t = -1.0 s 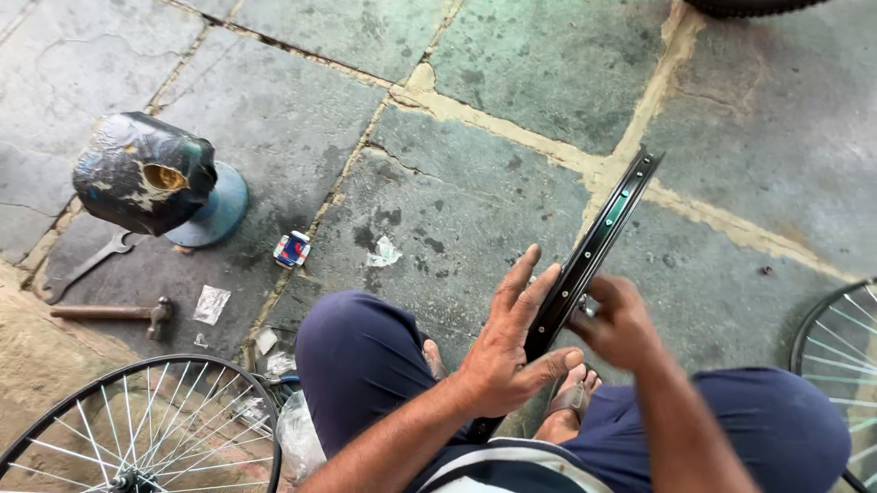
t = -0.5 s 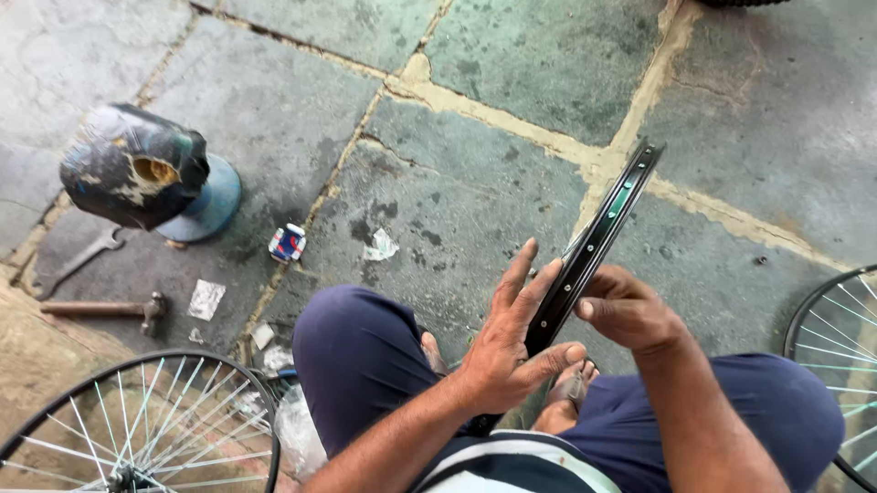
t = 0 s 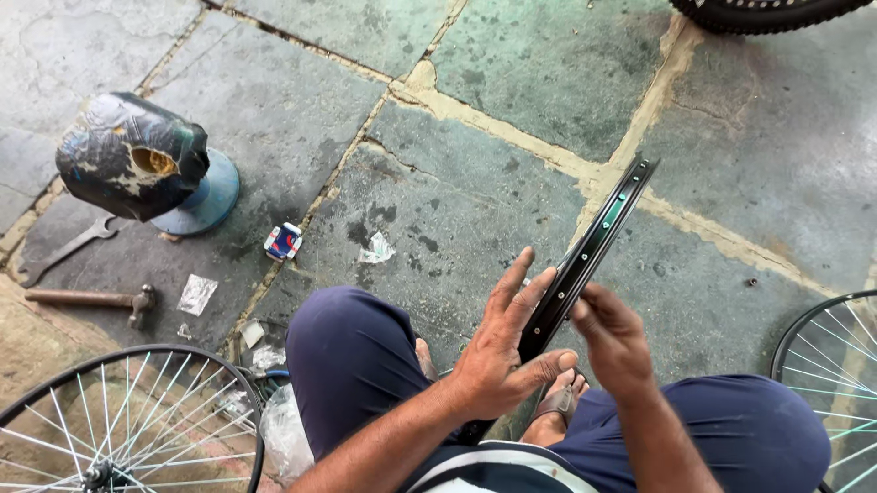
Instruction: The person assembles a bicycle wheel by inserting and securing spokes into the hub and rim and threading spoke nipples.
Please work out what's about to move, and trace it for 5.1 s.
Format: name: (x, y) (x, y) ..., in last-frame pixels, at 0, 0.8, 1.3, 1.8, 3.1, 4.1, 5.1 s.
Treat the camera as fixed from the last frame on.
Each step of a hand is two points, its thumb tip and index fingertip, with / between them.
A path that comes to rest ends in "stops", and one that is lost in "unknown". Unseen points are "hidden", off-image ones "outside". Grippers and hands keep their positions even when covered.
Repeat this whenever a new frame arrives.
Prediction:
left hand: (572, 362)/(546, 270) (566, 360)/(530, 264) (565, 361)/(526, 265) (574, 364)/(533, 266) (573, 368)/(534, 269) (569, 378)/(532, 278) (547, 364)/(554, 268)
right hand: (582, 304)/(573, 279) (570, 310)/(556, 277) (573, 304)/(562, 279) (557, 312)/(564, 293) (561, 304)/(582, 295) (560, 336)/(554, 297) (591, 317)/(596, 294)

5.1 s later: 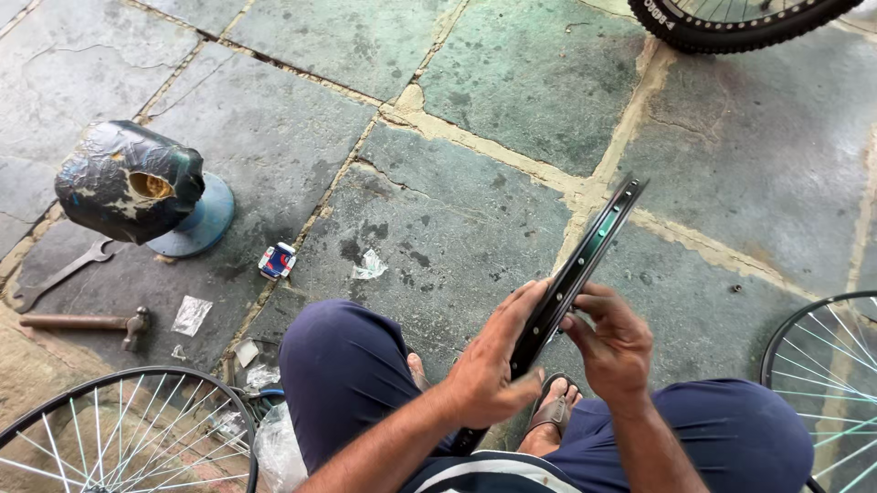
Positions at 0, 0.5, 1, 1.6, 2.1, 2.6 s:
left hand: (535, 373)/(538, 280) (545, 378)/(521, 281) (562, 380)/(519, 278) (554, 367)/(514, 269) (552, 367)/(509, 266) (559, 377)/(516, 272)
right hand: (575, 328)/(579, 305) (546, 323)/(560, 308) (550, 316)/(560, 284) (569, 330)/(569, 314) (566, 310)/(554, 284) (570, 333)/(564, 303)

